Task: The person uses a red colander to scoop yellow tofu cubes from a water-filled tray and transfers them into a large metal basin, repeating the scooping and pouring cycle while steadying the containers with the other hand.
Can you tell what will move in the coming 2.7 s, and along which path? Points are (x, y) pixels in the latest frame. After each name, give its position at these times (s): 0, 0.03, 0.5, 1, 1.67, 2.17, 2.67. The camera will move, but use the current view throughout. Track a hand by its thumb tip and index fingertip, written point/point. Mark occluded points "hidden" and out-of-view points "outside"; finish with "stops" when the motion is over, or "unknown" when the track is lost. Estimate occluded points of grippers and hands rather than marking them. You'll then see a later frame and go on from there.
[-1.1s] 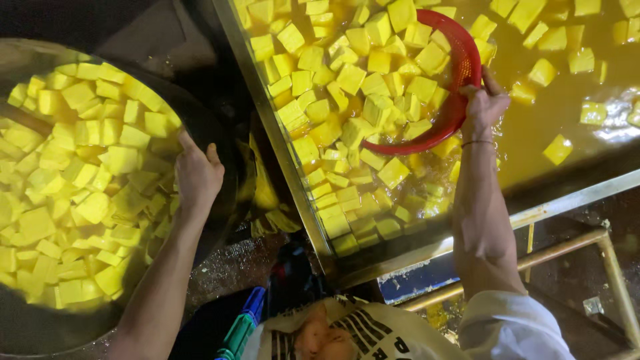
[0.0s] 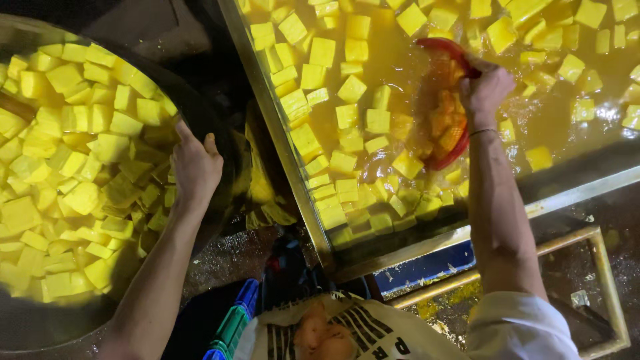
red plastic colander: (442, 103) (443, 104) (433, 105) (421, 97) (448, 96) (315, 93) outside
left hand: (211, 137)/(174, 115) (211, 136)/(174, 114) (209, 132)/(175, 112) (259, 136)/(231, 110) (401, 118)/(393, 116) (238, 195)/(238, 162) outside
right hand: (471, 69)/(468, 46) (470, 69)/(468, 48) (481, 88)/(491, 66) (481, 109)/(500, 86) (516, 105)/(522, 77) (474, 93)/(480, 18) outside

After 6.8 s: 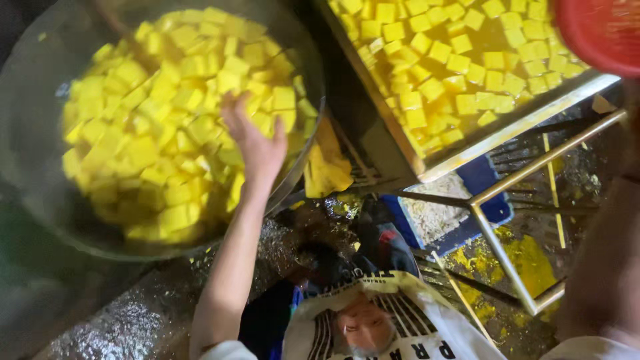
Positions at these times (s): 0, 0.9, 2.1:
red plastic colander: (603, 28) hidden (483, 25)
left hand: (275, 122)/(239, 97) (275, 119)/(245, 98) (292, 95)/(268, 79)

